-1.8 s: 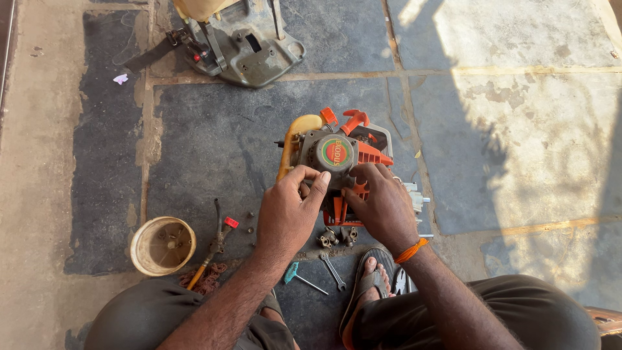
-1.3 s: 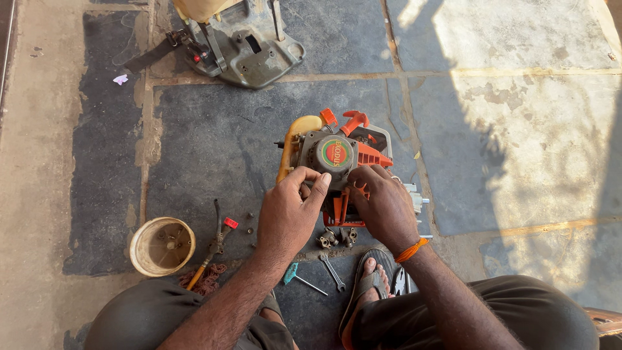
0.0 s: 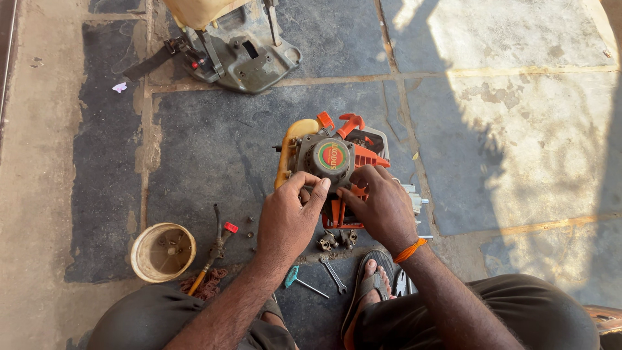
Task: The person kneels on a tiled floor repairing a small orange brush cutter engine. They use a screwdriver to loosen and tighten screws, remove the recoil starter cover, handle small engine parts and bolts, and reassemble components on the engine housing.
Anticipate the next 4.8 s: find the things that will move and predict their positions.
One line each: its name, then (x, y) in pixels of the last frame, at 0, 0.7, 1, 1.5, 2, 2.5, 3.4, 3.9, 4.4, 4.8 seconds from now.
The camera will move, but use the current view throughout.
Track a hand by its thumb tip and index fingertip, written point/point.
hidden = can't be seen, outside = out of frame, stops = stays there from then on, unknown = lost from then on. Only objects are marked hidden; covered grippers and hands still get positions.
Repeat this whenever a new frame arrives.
left hand: (326, 182)/(320, 191) (328, 183)/(321, 191) (328, 184)/(321, 192) (329, 184)/(321, 192) (331, 186)/(324, 195) (323, 186)/(332, 200) (332, 191)/(342, 211) (334, 192)/(342, 213) (324, 191)/(333, 209) (318, 191)/(327, 209)
right hand: (344, 194)/(355, 183) (344, 193)/(354, 185) (347, 193)/(354, 184) (349, 191)/(349, 182) (347, 190)/(352, 183) (350, 187)/(350, 174) (352, 148)/(361, 146) (355, 150)/(355, 145) (347, 147)/(358, 147) (345, 145)/(356, 148)

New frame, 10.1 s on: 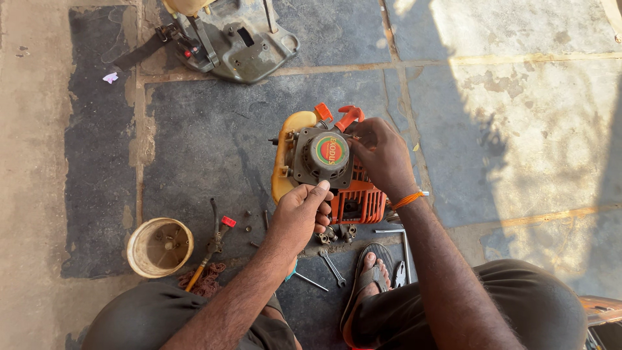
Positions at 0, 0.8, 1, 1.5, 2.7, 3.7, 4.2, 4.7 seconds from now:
grey recoil starter cover with orange pull handle: (326, 155) (326, 155) (326, 155) (326, 155) (326, 155) (325, 154) (343, 127) (341, 141)
left hand: (322, 185)/(331, 202) (322, 185)/(331, 201) (322, 185)/(330, 200) (322, 185)/(330, 201) (322, 184)/(330, 200) (314, 179)/(331, 194) (293, 157)/(301, 180) (306, 149)/(305, 156)
right hand: (350, 141)/(354, 133) (351, 141)/(351, 132) (350, 140)/(354, 132) (352, 140)/(350, 133) (353, 141)/(350, 131) (329, 163)/(341, 130) (339, 131)/(357, 103) (369, 129)/(343, 116)

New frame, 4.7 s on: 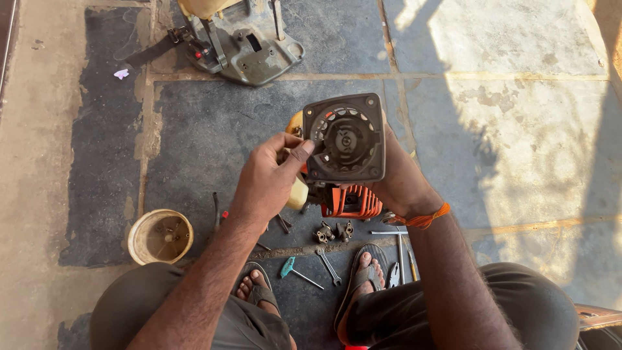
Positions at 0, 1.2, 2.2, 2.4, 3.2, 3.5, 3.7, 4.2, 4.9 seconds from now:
grey recoil starter cover with orange pull handle: (344, 139) (185, 172) (187, 179) (186, 176) stops
left hand: (311, 145)/(309, 152) (176, 162)/(161, 161) (185, 175)/(176, 180) (183, 176)/(176, 176) (174, 217)/(176, 210) (180, 218)/(175, 211) (169, 209)/(159, 205) (216, 129)/(202, 105) (301, 137)/(271, 142)
right hand: (371, 127)/(346, 116) (458, 188)/(452, 172) (457, 227)/(474, 198) (464, 230)/(478, 201) (456, 227)/(471, 195) (466, 228)/(481, 200) (453, 218)/(463, 194) (466, 137)/(436, 134) (388, 165)/(353, 170)

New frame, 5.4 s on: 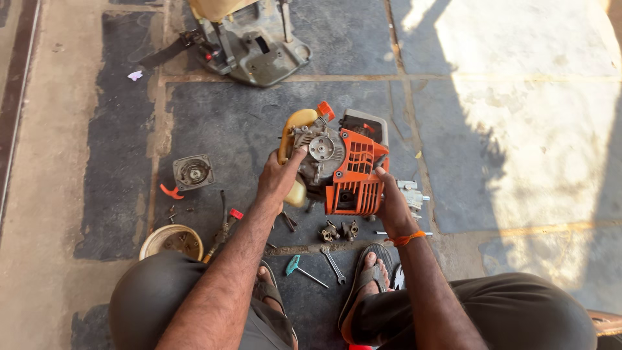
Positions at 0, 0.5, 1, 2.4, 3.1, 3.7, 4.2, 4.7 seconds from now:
orange brush cutter engine: (335, 160) (366, 159) (357, 155) (325, 167) (327, 165) (309, 154) (337, 166) (316, 167)
left hand: (304, 147)/(288, 151) (306, 152)/(314, 168) (301, 162)/(309, 172) (280, 154)/(277, 163) (304, 143)/(283, 147) (255, 132)/(276, 136) (271, 143)/(308, 150) (258, 156)/(278, 169)
right hand: (381, 168)/(360, 173) (390, 147)/(420, 159) (363, 161)/(413, 150) (370, 157)/(346, 165) (369, 148)/(336, 145) (356, 143)/(353, 137) (364, 160)/(388, 144) (325, 179)/(365, 144)

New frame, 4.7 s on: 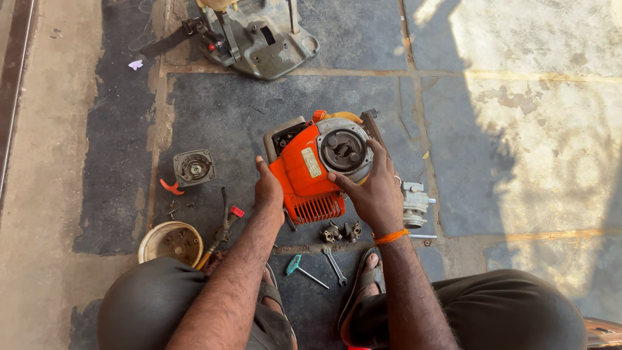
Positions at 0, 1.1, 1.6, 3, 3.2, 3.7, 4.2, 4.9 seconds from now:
orange brush cutter engine: (321, 165) (334, 164) (329, 171) stops
teal T-handle screwdriver: (303, 271) (303, 271) (303, 271) (318, 106) (317, 102) hidden hidden hidden
left hand: (261, 153)/(282, 165) (287, 144)/(273, 158) (252, 115)/(261, 121) (318, 132)/(319, 121) (316, 128)/(317, 121) (321, 140)/(311, 128) (357, 191)/(304, 140) (342, 189)/(312, 148)
right hand: (329, 180)/(372, 144) (392, 178)/(392, 186) (291, 278)/(277, 242) (305, 109)/(330, 111) (306, 106)/(330, 110) (310, 104)/(330, 103) (299, 109)/(321, 111) (281, 100)/(291, 98)

